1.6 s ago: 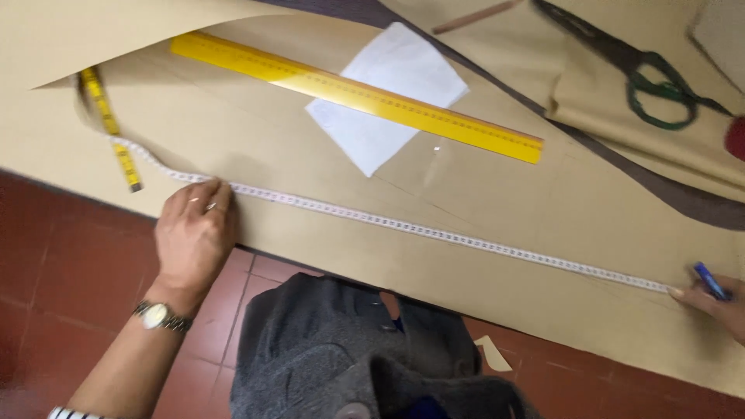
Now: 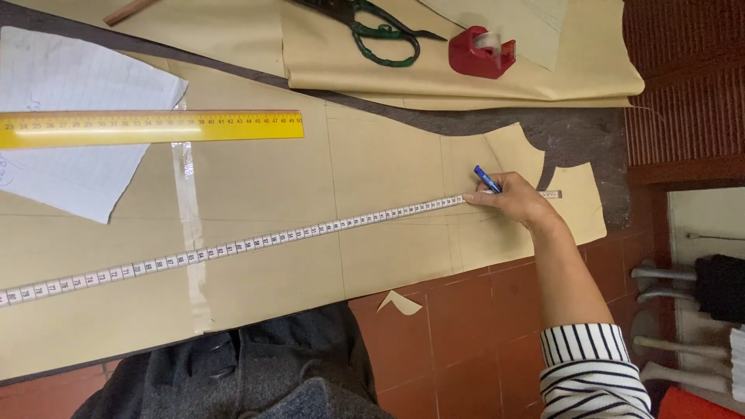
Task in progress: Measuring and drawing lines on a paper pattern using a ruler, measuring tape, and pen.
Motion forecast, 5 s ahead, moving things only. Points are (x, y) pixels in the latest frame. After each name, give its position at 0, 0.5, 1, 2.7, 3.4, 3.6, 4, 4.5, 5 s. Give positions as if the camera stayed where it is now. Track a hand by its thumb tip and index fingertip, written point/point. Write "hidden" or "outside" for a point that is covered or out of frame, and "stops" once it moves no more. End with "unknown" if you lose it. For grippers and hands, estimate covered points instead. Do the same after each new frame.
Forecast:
white and yellow measuring tape: (64, 284) (64, 283) (66, 282) (72, 274) (63, 281) (69, 281) (98, 270) (77, 275) (79, 275)
blue ballpoint pen: (490, 182) (488, 180) (490, 171) hidden (477, 183) stops
right hand: (466, 200)/(478, 199) (464, 200)/(478, 199) (464, 197)/(489, 186) unknown

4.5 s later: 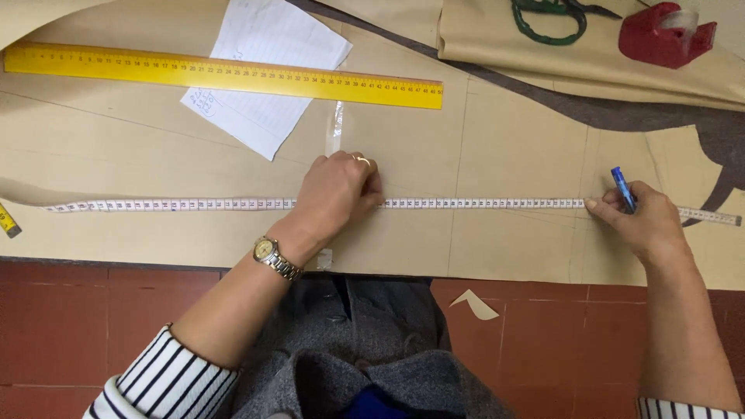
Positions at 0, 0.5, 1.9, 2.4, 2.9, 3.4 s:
white and yellow measuring tape: (247, 204) (246, 204) (246, 203) (244, 211) outside outside
blue ballpoint pen: (625, 192) (626, 192) (433, 233) (529, 234) (600, 243) (580, 242)
left hand: (373, 197)/(371, 198) (375, 202)/(367, 198) (373, 198)/(363, 190) (364, 218)/(358, 199) (236, 73)/(231, 69) (189, 44)/(188, 19)
right hand: (588, 203)/(607, 206) (589, 204)/(607, 204) (415, 223)/(412, 223) (516, 221)/(511, 217) (593, 234)/(588, 222) (574, 234)/(562, 223)

